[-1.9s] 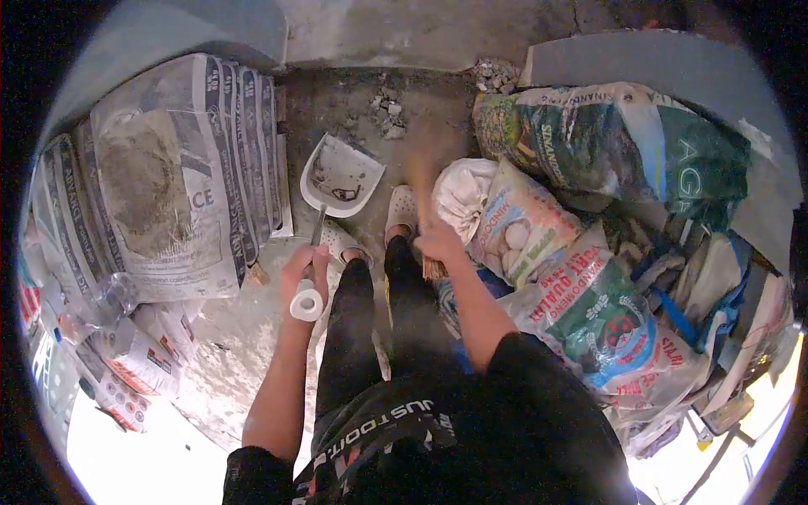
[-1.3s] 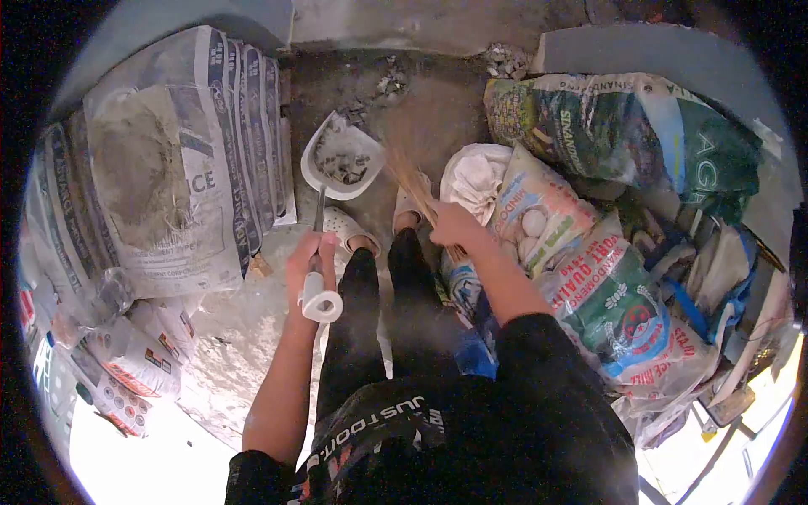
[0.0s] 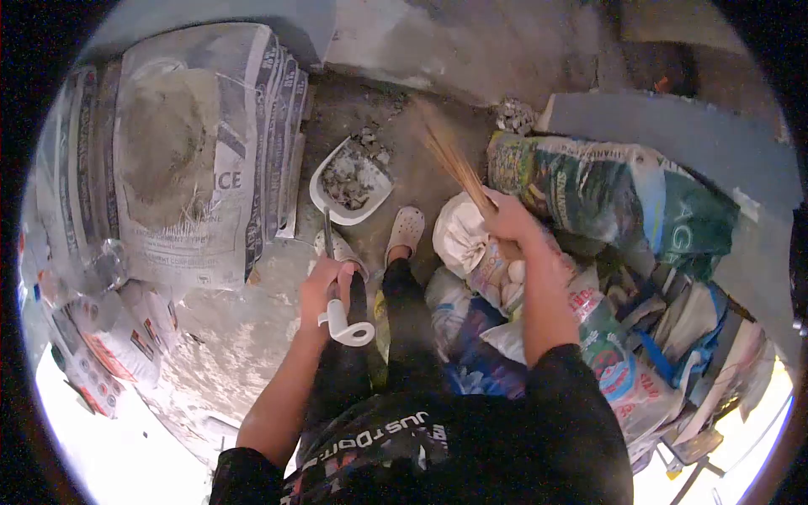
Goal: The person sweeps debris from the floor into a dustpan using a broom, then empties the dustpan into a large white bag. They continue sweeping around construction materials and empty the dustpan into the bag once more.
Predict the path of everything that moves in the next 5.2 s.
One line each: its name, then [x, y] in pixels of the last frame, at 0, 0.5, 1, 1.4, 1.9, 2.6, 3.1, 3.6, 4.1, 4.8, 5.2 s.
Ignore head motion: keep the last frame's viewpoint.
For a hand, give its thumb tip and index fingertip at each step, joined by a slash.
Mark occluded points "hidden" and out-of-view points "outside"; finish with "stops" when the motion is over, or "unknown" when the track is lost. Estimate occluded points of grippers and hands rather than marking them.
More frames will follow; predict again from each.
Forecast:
white long-handled dustpan: [350, 184] [336, 182] [350, 172] [343, 178] [329, 190] [309, 203] [301, 198] [303, 202] [282, 232] [256, 291] [253, 309]
brown stick broom: [457, 164] [436, 154] [458, 134] [445, 151] [429, 193] [417, 141] [413, 163] [381, 138] [357, 136] [360, 265] [351, 196]
left hand: [345, 268]/[344, 271] [322, 285]/[329, 289] [328, 283]/[340, 282] [325, 283]/[337, 282] [320, 291]/[329, 289] [305, 292]/[319, 290] [298, 285]/[315, 285] [302, 316]/[318, 312] [284, 334]/[300, 324] [284, 347]/[290, 349] [286, 361]/[290, 362]
right hand: [486, 220]/[481, 189] [497, 216]/[477, 178] [495, 193]/[482, 162] [485, 206]/[472, 176] [473, 248]/[462, 213] [456, 182]/[442, 154] [452, 182]/[429, 163] [416, 171]/[402, 144] [398, 183]/[388, 158] [393, 294]/[384, 267] [377, 245]/[372, 213]

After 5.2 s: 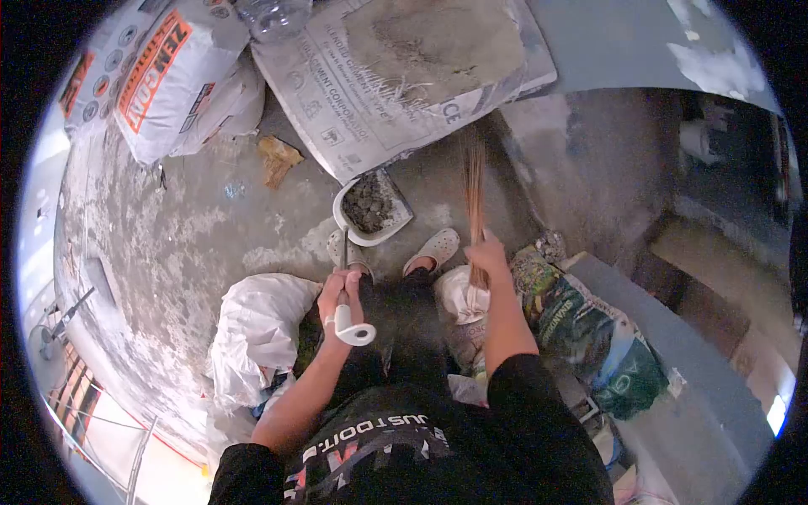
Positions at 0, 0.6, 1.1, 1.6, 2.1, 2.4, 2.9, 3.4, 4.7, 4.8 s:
white long-handled dustpan: [371, 208] [371, 220] [380, 235] [323, 254] [241, 240] [227, 238] [222, 236] [212, 242] [182, 252] [183, 252]
brown stick broom: [476, 208] [449, 224] [470, 224] [465, 278] [287, 282] [345, 278] [281, 279] [259, 280] [244, 272] [258, 262]
torn brown cardboard scrap: [278, 159] [278, 159] [278, 159] [278, 159] [278, 159] [278, 159] [278, 159] [278, 159] [224, 217] [224, 219]
left hand: [353, 276]/[353, 281] [356, 282]/[357, 290] [353, 296]/[353, 300] [261, 340]/[271, 341] [210, 301]/[218, 303] [190, 297]/[198, 297] [186, 293]/[194, 295] [180, 299]/[187, 300] [148, 319]/[158, 318] [147, 321]/[157, 320]
right hand: [464, 254]/[476, 231] [444, 264]/[449, 244] [460, 275]/[464, 254] [457, 314]/[468, 286] [295, 321]/[305, 298] [353, 327]/[360, 296] [305, 330]/[310, 291] [269, 322]/[278, 296] [258, 311]/[267, 280] [262, 309]/[273, 279]

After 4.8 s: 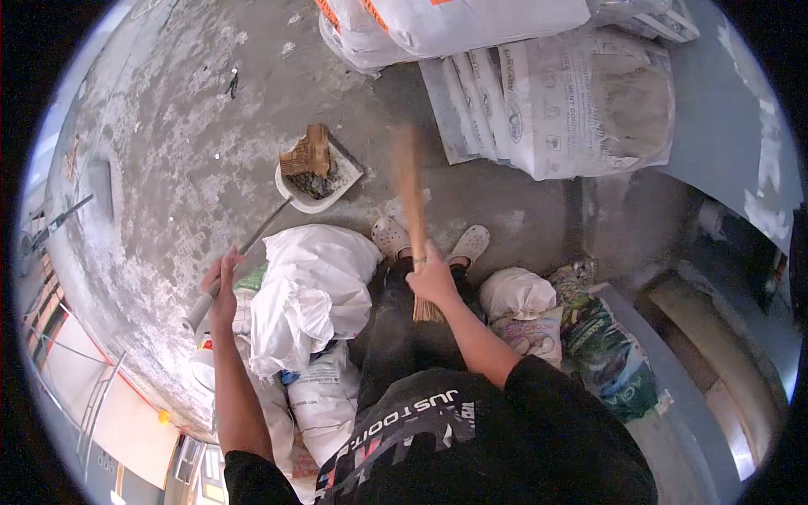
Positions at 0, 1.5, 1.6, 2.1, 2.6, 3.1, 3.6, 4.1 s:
white long-handled dustpan: [319, 177] [245, 200] [226, 209] [165, 230] [171, 251] [179, 287] [172, 295] [157, 335]
brown stick broom: [415, 221] [313, 160] [317, 150] [324, 182] [292, 181] [271, 97] [244, 59] [197, 270]
torn brown cardboard scrap: [308, 153] [252, 196] [241, 209] [196, 239] [202, 263] [199, 301] [205, 296] [197, 331]
left hand: [226, 258]/[239, 259] [167, 345]/[182, 338] [153, 366]/[167, 354] [158, 430]/[167, 417] [185, 455]/[189, 446] [207, 492]/[216, 485] [210, 488]/[215, 478] outside/[200, 499]
right hand: [411, 274]/[427, 243] [322, 198]/[332, 174] [324, 202]/[334, 179] [366, 190]/[361, 190] [333, 176]/[320, 171] [301, 103]/[291, 94] [260, 64]/[265, 58] [206, 262]/[205, 256]

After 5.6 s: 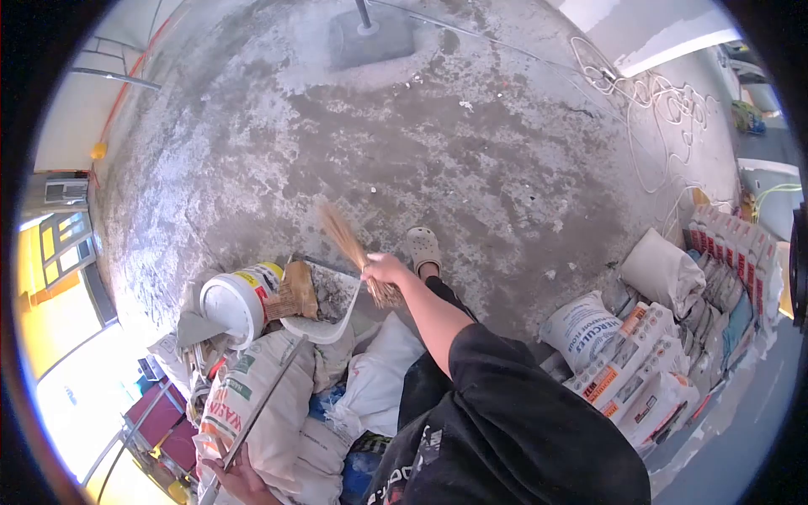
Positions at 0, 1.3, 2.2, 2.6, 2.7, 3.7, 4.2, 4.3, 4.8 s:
white long-handled dustpan: [322, 303] [232, 196] [229, 144] [250, 122] [260, 111] [261, 64] [144, 162] [149, 207] [240, 401]
brown stick broom: [355, 251] [353, 126] [284, 32] [349, 41] [399, 18] outside [153, 17] [124, 56] [173, 331]
torn brown cardboard scrap: [293, 293] [215, 188] [213, 138] [234, 115] [244, 105] [249, 60] [134, 167] [139, 212] [234, 404]
left hand: [203, 457]/[216, 448] [118, 302]/[134, 298] [106, 239]/[119, 242] [108, 198]/[120, 213] [116, 184]/[130, 192] [130, 148]/[144, 150] [131, 283]/[144, 265] [159, 328]/[168, 309] [329, 504]/[328, 486]
right hand: [368, 276]/[370, 259] [382, 176]/[386, 171] [315, 90]/[325, 85] [363, 89]/[363, 94] [411, 66]/[412, 74] outside/[376, 2] outside/[222, 8] [186, 39]/[188, 47] [216, 291]/[208, 283]

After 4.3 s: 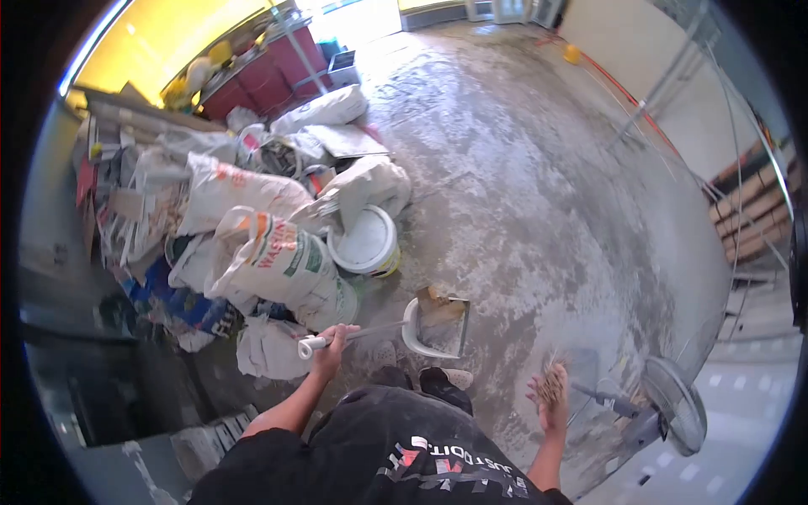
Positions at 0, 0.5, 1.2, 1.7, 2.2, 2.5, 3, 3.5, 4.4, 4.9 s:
white long-handled dustpan: [436, 327] [285, 341] [217, 364] [173, 354] [129, 262] [127, 243] [141, 242] [120, 233] [105, 268] [100, 283]
brown stick broom: [553, 384] [327, 282] [231, 272] stops
torn brown cardboard scrap: [439, 307] [281, 326] [206, 353] [157, 333] [125, 241] [126, 227] [147, 233] [122, 235] hidden hidden
large white sack with orange and green print: [278, 265] [278, 265] [278, 265] [278, 265] [286, 262] [285, 277] [277, 267] [278, 268] [266, 274] [248, 263]
left hand: [341, 326]/[354, 330] [220, 392]/[232, 392] [111, 437]/[123, 444] unknown
right hand: [555, 381]/[556, 367] [370, 297]/[379, 286] [297, 310]/[302, 300] [281, 283]/[288, 282] [240, 230]/[257, 228] [246, 228]/[253, 227] [234, 205]/[252, 203] [247, 208]/[258, 205] [242, 213]/[258, 218] [399, 315]/[409, 318]

